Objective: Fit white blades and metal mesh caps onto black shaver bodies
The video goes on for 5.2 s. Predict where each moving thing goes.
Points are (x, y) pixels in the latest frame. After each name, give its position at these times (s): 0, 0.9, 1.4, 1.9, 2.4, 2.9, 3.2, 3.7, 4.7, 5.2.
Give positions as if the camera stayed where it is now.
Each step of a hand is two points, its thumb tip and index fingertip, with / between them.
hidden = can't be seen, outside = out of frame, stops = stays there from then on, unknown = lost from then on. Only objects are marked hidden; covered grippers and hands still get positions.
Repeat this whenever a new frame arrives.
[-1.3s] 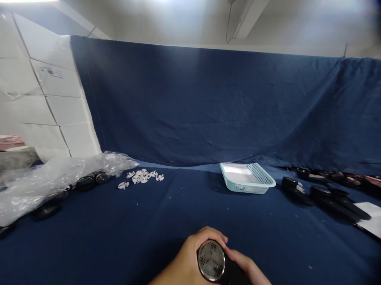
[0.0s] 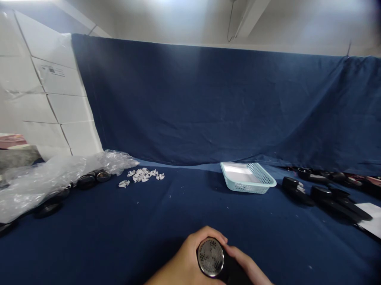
black shaver with metal mesh cap: (221, 266) (220, 272) (224, 262) (228, 252) (229, 250) (229, 252) (229, 253) (226, 252) (226, 253) (226, 245)
left hand: outside/(226, 248) outside/(227, 259) outside/(221, 234) (218, 253)/(214, 217) (214, 245)/(210, 212) (215, 241)/(210, 213) (214, 241)/(210, 215) (213, 243)/(211, 215) (212, 240)/(208, 213) (217, 243)/(211, 214)

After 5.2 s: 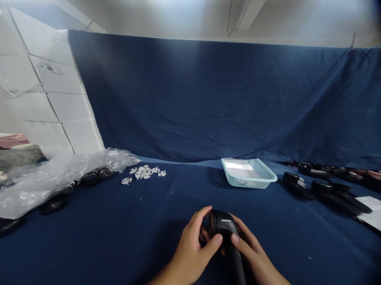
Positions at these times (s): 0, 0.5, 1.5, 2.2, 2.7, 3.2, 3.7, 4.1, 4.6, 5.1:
black shaver with metal mesh cap: (228, 237) (228, 238) (224, 242) (220, 234) (224, 233) (228, 231) (226, 229) (221, 232) (228, 230) (226, 233)
left hand: (219, 235)/(213, 209) (214, 228)/(215, 217) (216, 231)/(217, 218) (209, 223)/(208, 207) (211, 220)/(210, 207) (211, 220)/(210, 207) (213, 225)/(208, 206) (212, 223)/(208, 205) (214, 231)/(213, 207) (213, 228)/(210, 206)
right hand: (232, 233)/(224, 216) (228, 257)/(226, 220) (231, 259)/(221, 220) (240, 220)/(239, 208) (238, 217)/(231, 215) (244, 219)/(242, 210) (241, 220)/(239, 211) (239, 218)/(234, 213) (241, 215)/(231, 219) (243, 215)/(235, 210)

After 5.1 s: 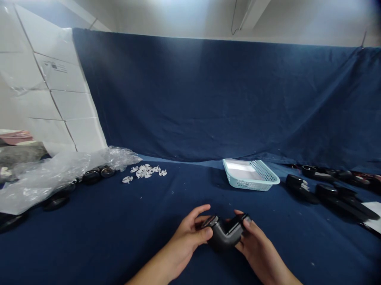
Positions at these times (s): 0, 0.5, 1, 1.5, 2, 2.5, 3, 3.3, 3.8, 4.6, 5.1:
black shaver with metal mesh cap: (226, 235) (227, 241) (231, 230) (230, 228) (230, 229) (231, 236) (226, 242) (223, 247) (223, 247) (230, 243) (233, 241)
left hand: (213, 230)/(210, 207) (215, 245)/(214, 209) (211, 223)/(206, 208) (207, 221)/(201, 214) (210, 224)/(204, 214) (218, 238)/(212, 215) (216, 239)/(216, 232) (214, 240)/(215, 240) (215, 238)/(215, 240) (219, 244)/(224, 227) (223, 254)/(224, 224)
right hand: (244, 218)/(235, 212) (242, 221)/(232, 215) (246, 221)/(247, 209) (235, 238)/(243, 217) (239, 232)/(246, 215) (241, 234)/(242, 216) (236, 237)/(236, 218) (232, 242)/(232, 221) (233, 240)/(233, 221) (242, 220)/(236, 217) (244, 215)/(235, 217)

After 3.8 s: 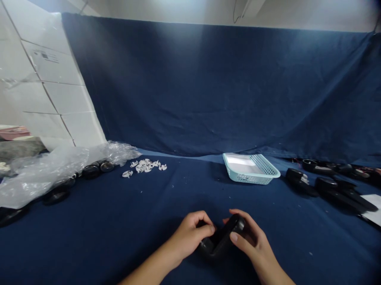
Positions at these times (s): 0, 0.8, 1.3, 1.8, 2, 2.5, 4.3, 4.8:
black shaver with metal mesh cap: (223, 238) (229, 234) (232, 232) (233, 234) (235, 233) (231, 237) (209, 223) (199, 227)
left hand: (214, 229)/(214, 232) (218, 235)/(223, 219) (222, 244)/(223, 216) (222, 238)/(222, 220) (222, 237)/(223, 223) (216, 224)/(217, 221) (197, 201)/(211, 208) (194, 198)/(207, 209)
right hand: (232, 231)/(232, 214) (242, 213)/(235, 210) (244, 207)/(235, 209) (244, 222)/(244, 206) (244, 235)/(247, 209) (237, 246)/(241, 215) unknown

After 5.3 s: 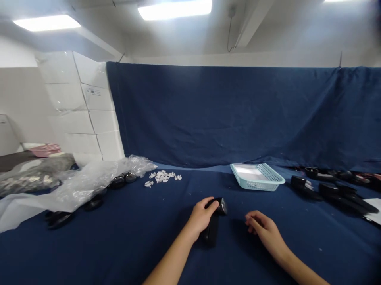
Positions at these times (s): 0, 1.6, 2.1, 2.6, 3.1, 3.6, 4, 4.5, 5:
black shaver with metal mesh cap: (213, 220) (205, 219) (199, 215) (212, 221) (232, 226) (233, 227) stops
left hand: (219, 202)/(216, 199) (201, 204)/(204, 198) (194, 199)/(200, 195) (206, 203)/(210, 201) (223, 220)/(229, 208) (226, 225)/(229, 209) (226, 228)/(230, 210) (224, 231)/(230, 211) (224, 229)/(228, 214)

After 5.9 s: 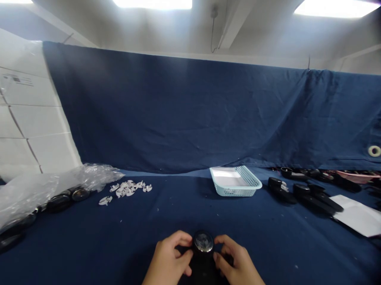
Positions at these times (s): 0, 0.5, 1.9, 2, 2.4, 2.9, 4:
black shaver with metal mesh cap: (204, 260) (203, 261) (204, 261) (203, 261) (203, 260) (204, 265) (205, 270)
left hand: (192, 252)/(195, 247) (192, 252)/(194, 246) (192, 254)/(191, 242) (191, 253)/(191, 239) (191, 252)/(192, 240) (189, 254)/(196, 242) (179, 250)/(194, 246)
right hand: (215, 255)/(211, 248) (214, 254)/(211, 247) (214, 254)/(212, 248) (214, 253)/(212, 248) (214, 253)/(211, 247) (214, 248)/(212, 245) (216, 249)/(215, 241)

